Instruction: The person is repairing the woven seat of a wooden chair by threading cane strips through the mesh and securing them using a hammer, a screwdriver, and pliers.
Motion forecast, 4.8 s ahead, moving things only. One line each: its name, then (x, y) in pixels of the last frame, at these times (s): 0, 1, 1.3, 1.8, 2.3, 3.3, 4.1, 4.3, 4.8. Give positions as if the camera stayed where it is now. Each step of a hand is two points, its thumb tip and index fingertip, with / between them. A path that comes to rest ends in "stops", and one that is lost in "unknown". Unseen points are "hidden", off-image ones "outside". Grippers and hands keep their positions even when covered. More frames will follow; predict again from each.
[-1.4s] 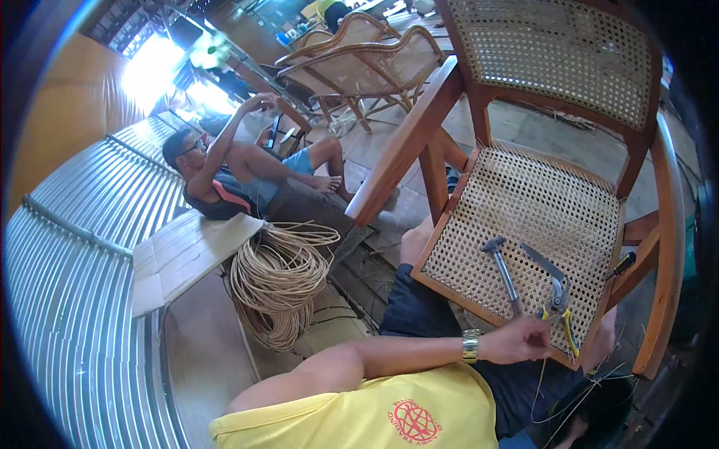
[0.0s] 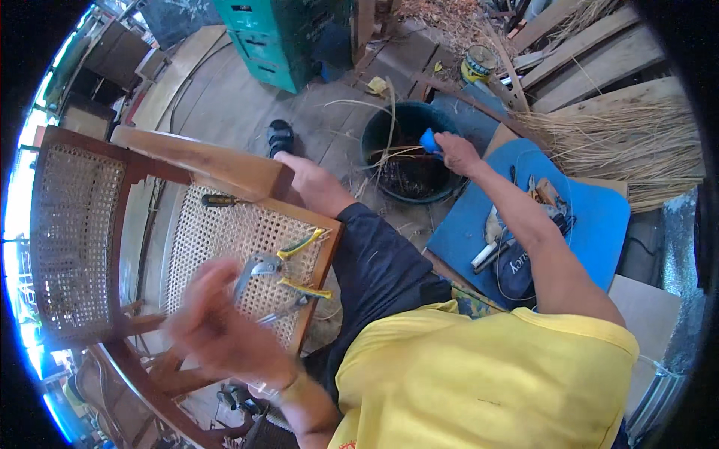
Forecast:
thin cane strip: hidden hidden (289, 363) (290, 322) (297, 337) (309, 328) (341, 276) (319, 326) (295, 310)
blue plastic scoop: (431, 143) (415, 147) (408, 149) hidden hidden hidden hidden hidden hidden
left hand: (222, 274)/(220, 276) (231, 406)/(234, 404) (257, 370)/(255, 362) (273, 325)/(275, 319) (258, 372)/(260, 364) (261, 385)/(264, 379) (270, 360)/(273, 359) (276, 349)/(279, 347) (252, 337)/(259, 325)
right hand: (439, 149)/(436, 142) (427, 157)/(421, 139) (410, 149)/(420, 127) (290, 308)/(278, 288) (344, 289)/(348, 286) (395, 209)/(401, 204) (450, 120)/(457, 117) (435, 149)/(427, 130) (311, 312)/(313, 309)

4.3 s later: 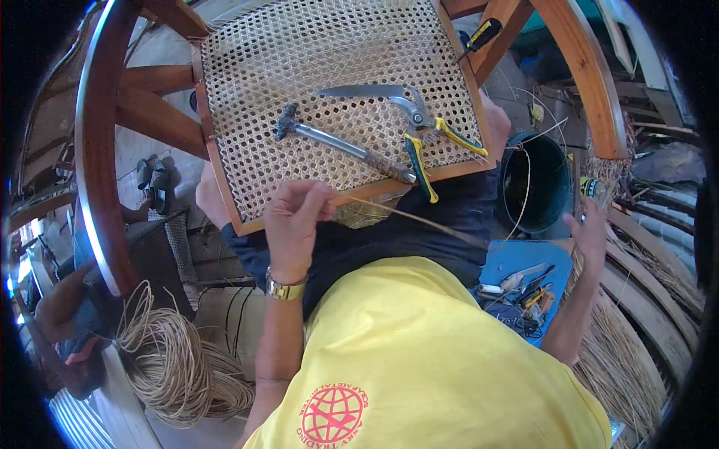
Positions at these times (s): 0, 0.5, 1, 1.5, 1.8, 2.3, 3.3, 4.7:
yellow-handled cutting pliers: (427, 135) (427, 135) (427, 135) (438, 130) (474, 87) (276, 220) (244, 277) (348, 33)
thin cane strip: (399, 213) (406, 179) (368, 215) (278, 273) (267, 263) (229, 268) (236, 286) (305, 208)
left hand: (322, 185)/(323, 186) (336, 151)/(347, 146) (326, 176)/(338, 177) (238, 257)/(242, 247) (235, 273)/(237, 261) (239, 278)/(247, 270) (245, 292)/(252, 293) (266, 204)/(265, 200)
right hand: (568, 213)/(577, 200) (424, 200)/(422, 198) (420, 164)/(431, 147) (432, 142)/(444, 106) (479, 93)/(472, 76) (280, 214)/(274, 205) (248, 292)/(259, 283) (328, 213)/(326, 190)

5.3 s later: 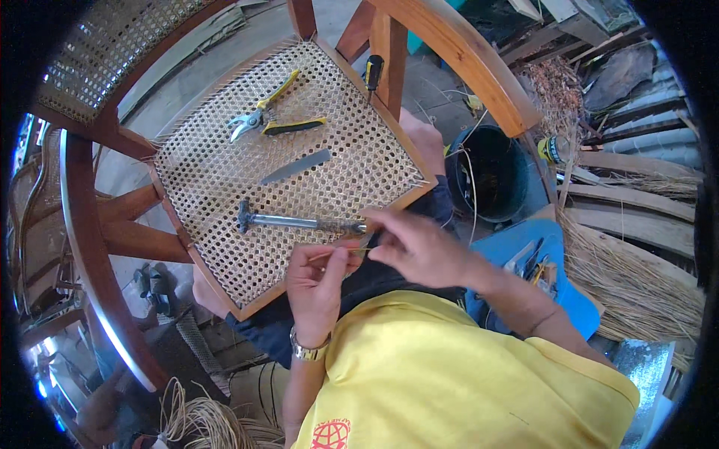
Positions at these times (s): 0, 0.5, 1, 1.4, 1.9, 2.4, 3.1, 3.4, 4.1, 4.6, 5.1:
metal hammer: (298, 222) (298, 222) (298, 222) (298, 222) (298, 222) (298, 222) (298, 222) (291, 227) (249, 137) (263, 127) (263, 127)
black and yellow screwdriver: (373, 75) (373, 75) (373, 75) (373, 75) (373, 75) (373, 75) (373, 75) (373, 75) (373, 75) (385, 86) (268, 60)
thin cane strip: (353, 249) (469, 159) (448, 109) hidden hidden hidden hidden (436, 123) (420, 116) (429, 128) (431, 117)
left hand: (333, 252)/(326, 248) (239, 263)/(210, 265) (217, 290)/(220, 291) (212, 296)/(221, 284) (204, 295)/(218, 287) (191, 297)/(208, 291) (287, 213)/(256, 236) (295, 214)/(281, 229) (248, 128)/(229, 143) (396, 90)/(376, 82) (280, 44)/(273, 53)
right hand: (383, 243)/(379, 220) (481, 121)/(481, 124) (433, 52)/(422, 53) (403, 23)/(393, 21) (374, 18)/(365, 16) (363, 15)/(354, 14) (434, 51)/(423, 47) (446, 109)/(441, 111) (431, 102)/(427, 103) (445, 110)/(440, 108) (460, 98)/(449, 95)

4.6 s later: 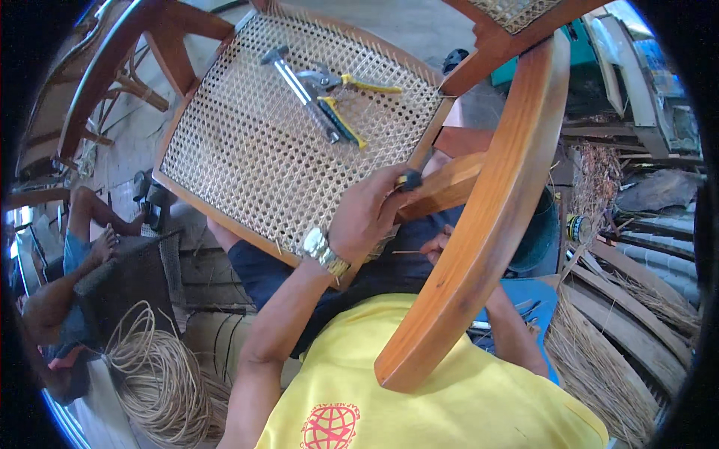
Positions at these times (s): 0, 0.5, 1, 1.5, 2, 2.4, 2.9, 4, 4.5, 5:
metal hammer: (302, 93) (302, 93) (302, 93) (302, 93) (302, 93) (302, 93) (302, 93) (285, 74) (274, 71) (288, 98)
black and yellow screwdriver: (407, 182) (377, 61) (426, 82) (450, 104) stops
thin cane strip: (409, 253) (419, 248) (431, 241) (445, 234) (403, 237) (403, 257) hidden hidden hidden hidden
left hand: (412, 196)/(407, 170) (401, 63)/(391, 63) (436, 95)/(426, 68) (335, 244)/(332, 230) (328, 244)/(325, 248) (396, 264)/(388, 259) (327, 133)/(322, 130) (300, 82)/(283, 78) (250, 68)/(253, 74) (220, 252)/(224, 245)
right hand: (437, 258)/(436, 252) (454, 265)/(450, 252) (452, 268)/(445, 258) (377, 251)/(377, 243) (426, 246)/(429, 224) (411, 277)/(416, 240) (439, 270)/(432, 255) (401, 249)/(402, 245) (408, 237)/(409, 234) (405, 233)/(406, 228)

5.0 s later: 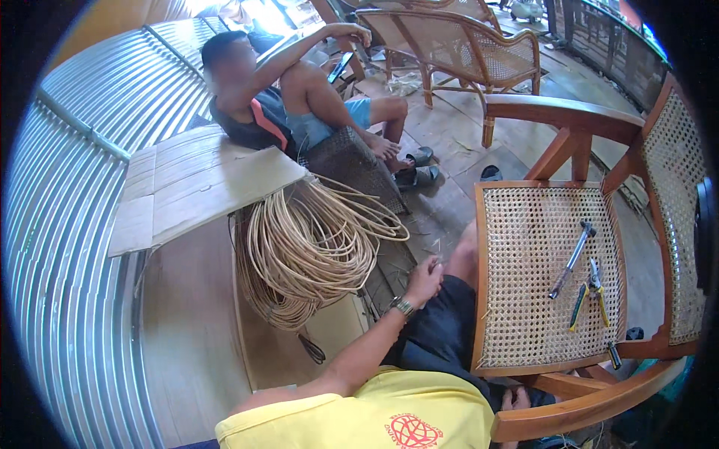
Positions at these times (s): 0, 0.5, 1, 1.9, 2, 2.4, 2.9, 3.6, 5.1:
flat steel knife blade: (434, 265) hidden hidden hidden hidden hidden hidden hidden (481, 309)
thin cane strip: hidden hidden hidden hidden hidden hidden (515, 344) (499, 355) hidden
left hand: (441, 265)/(444, 264) (426, 279)/(421, 282) (486, 286)/(473, 276) (496, 283)/(475, 278) (495, 286)/(475, 280) (494, 286)/(476, 276) (500, 333)/(495, 309) (500, 350)/(494, 345) (497, 319)/(492, 320)
right hand: (507, 393)/(511, 391) (501, 400)/(503, 399) (530, 375)/(531, 374) (514, 396)/(524, 384) (512, 397)/(523, 384) (510, 386)/(513, 382) (517, 355)/(516, 352) (501, 364)/(503, 363) (506, 317)/(504, 320)

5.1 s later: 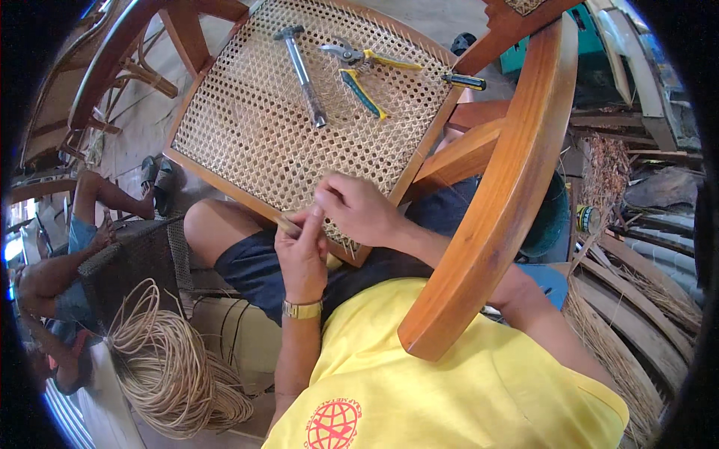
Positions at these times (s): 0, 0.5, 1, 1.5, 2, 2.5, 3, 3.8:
flat steel knife blade: (288, 226) (286, 182) (355, 218) (367, 201) (377, 199) (378, 197) (381, 202) hidden
thin cane strip: hidden hidden (446, 159) (441, 146) (436, 148) (435, 142) (428, 138) (425, 138)
left hand: (311, 210)/(310, 214) (319, 170)/(319, 173) (359, 224)/(367, 225) (367, 209)/(366, 222) (372, 205)/(365, 217) (375, 206)/(367, 208) (370, 205)/(362, 210) (368, 198)/(352, 203)
right hand: (316, 196)/(320, 198) (325, 158)/(329, 155) (401, 190)/(405, 187) (397, 177)/(400, 174) stops

